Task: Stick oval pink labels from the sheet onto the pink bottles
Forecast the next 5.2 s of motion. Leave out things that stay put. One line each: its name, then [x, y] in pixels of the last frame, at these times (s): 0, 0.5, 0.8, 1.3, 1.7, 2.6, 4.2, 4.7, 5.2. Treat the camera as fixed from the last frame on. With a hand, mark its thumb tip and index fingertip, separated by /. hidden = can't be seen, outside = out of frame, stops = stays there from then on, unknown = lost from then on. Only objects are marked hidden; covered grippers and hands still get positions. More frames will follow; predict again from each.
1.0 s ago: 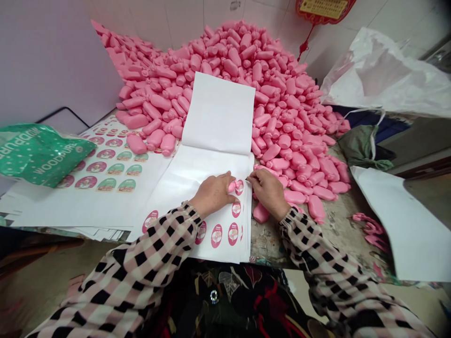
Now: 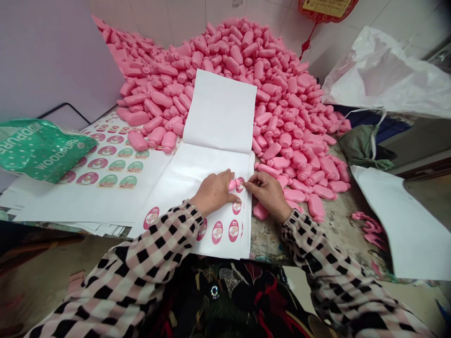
pink plastic bottle: [232, 185] [227, 190] [208, 213] [205, 235] [205, 237] [206, 238] hidden hidden hidden
pink plastic bottle: [261, 210] [261, 210] [261, 210] [261, 210] [261, 210] [261, 210] [262, 218] [217, 292] [224, 217]
oval pink label: [240, 185] [247, 180] [232, 209] [206, 242] [206, 242] [209, 238] hidden hidden hidden
small metal tweezers: hidden hidden [252, 205] [233, 232] [231, 234] [234, 232] hidden [235, 266] [250, 203]
left hand: [241, 201]/[236, 179] [239, 197]/[235, 177] [201, 188]/[221, 192] [194, 208]/[219, 209] [198, 212]/[221, 211] [227, 253]/[217, 217] unknown
right hand: [245, 182]/[249, 185] [255, 180]/[258, 183] [241, 207]/[248, 208] [215, 238]/[227, 235] [212, 242]/[225, 238] [218, 239]/[225, 237] [269, 227]/[260, 212] [242, 296]/[217, 277] [251, 203]/[250, 204]

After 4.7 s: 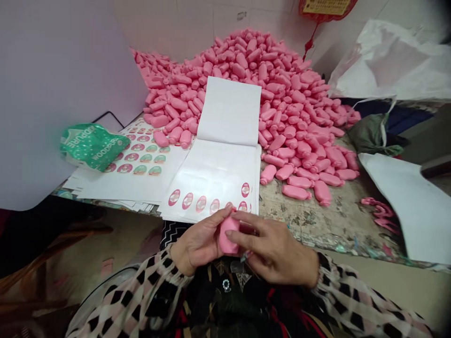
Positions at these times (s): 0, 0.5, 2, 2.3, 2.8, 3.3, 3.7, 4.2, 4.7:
pink plastic bottle: [229, 235] [234, 189] [239, 189] [238, 189] [240, 189] [240, 188] [241, 188] [236, 189] [223, 200]
oval pink label: [245, 190] [245, 190] [245, 190] [245, 190] [245, 190] [245, 190] [246, 187] [248, 186] [231, 200]
small metal tweezers: [244, 226] [257, 186] [258, 188] [258, 187] hidden hidden hidden hidden [251, 197]
left hand: [231, 205]/[243, 213] [241, 196]/[238, 195] [242, 200]/[241, 182] [242, 200]/[241, 183] [244, 203]/[244, 179] [246, 204]/[246, 177] [245, 204]/[245, 176] [241, 204]/[240, 180] [220, 175]/[231, 182]
right hand: [249, 250]/[229, 232] [258, 186]/[257, 187] [253, 188]/[256, 192] [252, 189]/[255, 191] [250, 187]/[257, 191] [251, 187]/[257, 191] [252, 187]/[256, 191] [257, 185]/[260, 191] [239, 198]/[248, 202]

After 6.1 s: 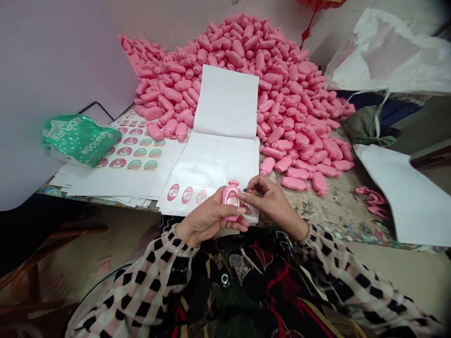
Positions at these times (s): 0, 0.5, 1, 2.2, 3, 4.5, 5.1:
pink plastic bottle: [266, 166] [266, 167] hidden [233, 204] [234, 204] [235, 203] [228, 195]
small metal tweezers: [251, 192] [265, 176] [278, 172] [254, 196] [255, 198] hidden hidden
right hand: [240, 194]/[250, 192] [270, 177]/[264, 173] [272, 173]/[271, 162] [252, 195]/[253, 198] [253, 200]/[252, 201] [249, 201]/[253, 205] [258, 200]/[260, 204]

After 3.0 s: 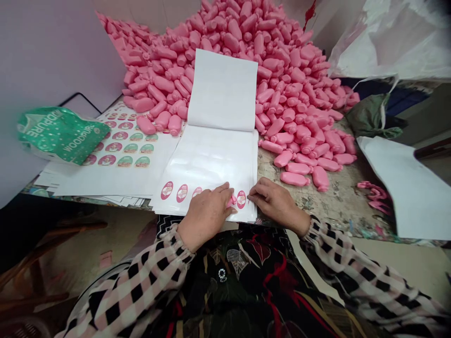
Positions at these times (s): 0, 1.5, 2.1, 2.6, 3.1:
pink plastic bottle: [231, 201] [232, 199] [224, 192] [219, 202] [221, 203]
oval pink label: [241, 199] [240, 198] [248, 199] [224, 204] [223, 204]
small metal tweezers: [253, 194] hidden hidden [244, 203] [244, 203]
left hand: [232, 207]/[234, 191] [237, 213]/[241, 185] [237, 202]/[236, 179] [209, 176]/[230, 183] [209, 175]/[232, 182]
right hand: [251, 197]/[250, 198] [247, 198]/[251, 203] [256, 198]/[259, 202] [231, 203]/[237, 207] [229, 203]/[235, 206]

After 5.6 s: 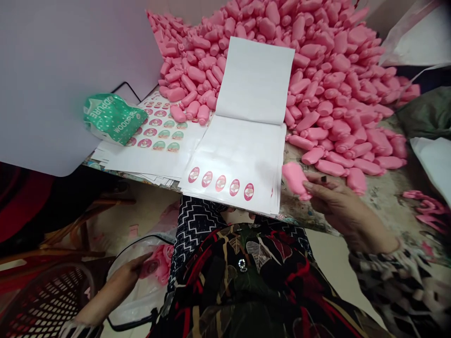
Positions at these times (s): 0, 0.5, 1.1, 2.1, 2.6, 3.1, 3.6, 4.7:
pink plastic bottle: [296, 179] [245, 210] [228, 199] [237, 188] [236, 199] [234, 213] [233, 211] [240, 196]
oval pink label: [249, 192] [249, 192] [249, 192] [249, 192] [249, 192] [248, 192] [260, 185] [243, 197]
small metal tweezers: hidden hidden [266, 185] [260, 190] hidden hidden hidden [265, 195]
left hand: [148, 266]/[154, 259] [227, 198]/[238, 197] [240, 214]/[239, 197] [240, 194]/[239, 190] [237, 209]/[247, 198] [232, 218]/[250, 210] [234, 219]/[252, 204] [230, 178]/[250, 179]
right hand: [303, 183]/[298, 177] [257, 206]/[245, 199] [267, 186]/[262, 183] [261, 190]/[259, 192] [255, 188]/[260, 192] [256, 189]/[260, 195] [268, 183]/[272, 188] [251, 195]/[257, 198]

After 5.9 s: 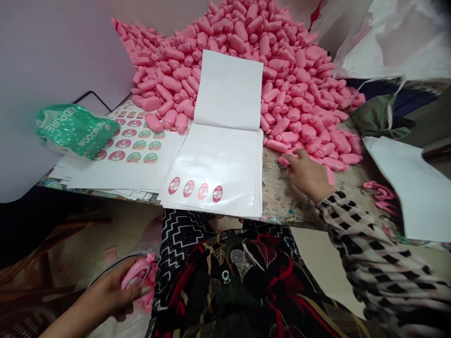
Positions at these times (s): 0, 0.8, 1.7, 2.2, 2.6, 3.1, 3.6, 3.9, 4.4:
pink plastic bottle: [286, 159] [235, 187] [201, 198] [202, 198] [201, 198] [202, 199] [208, 225] [208, 226] [191, 224]
oval pink label: [217, 193] [217, 193] [217, 193] [217, 193] [217, 193] [217, 193] [217, 193] [217, 195] [226, 185]
left hand: [152, 282]/[152, 258] [217, 207]/[235, 212] [207, 203]/[206, 198] [212, 200]/[207, 197] [211, 199]/[207, 197] [211, 202]/[209, 194] [211, 227]/[225, 207] [213, 224]/[227, 205] [211, 221]/[215, 200]
right hand: [290, 169]/[284, 159] [242, 198]/[237, 182] [230, 190]/[231, 192] [230, 188]/[230, 190] [229, 191]/[228, 194] [226, 193]/[227, 196] [222, 192]/[228, 195] [223, 191]/[227, 195] [231, 181]/[238, 185]

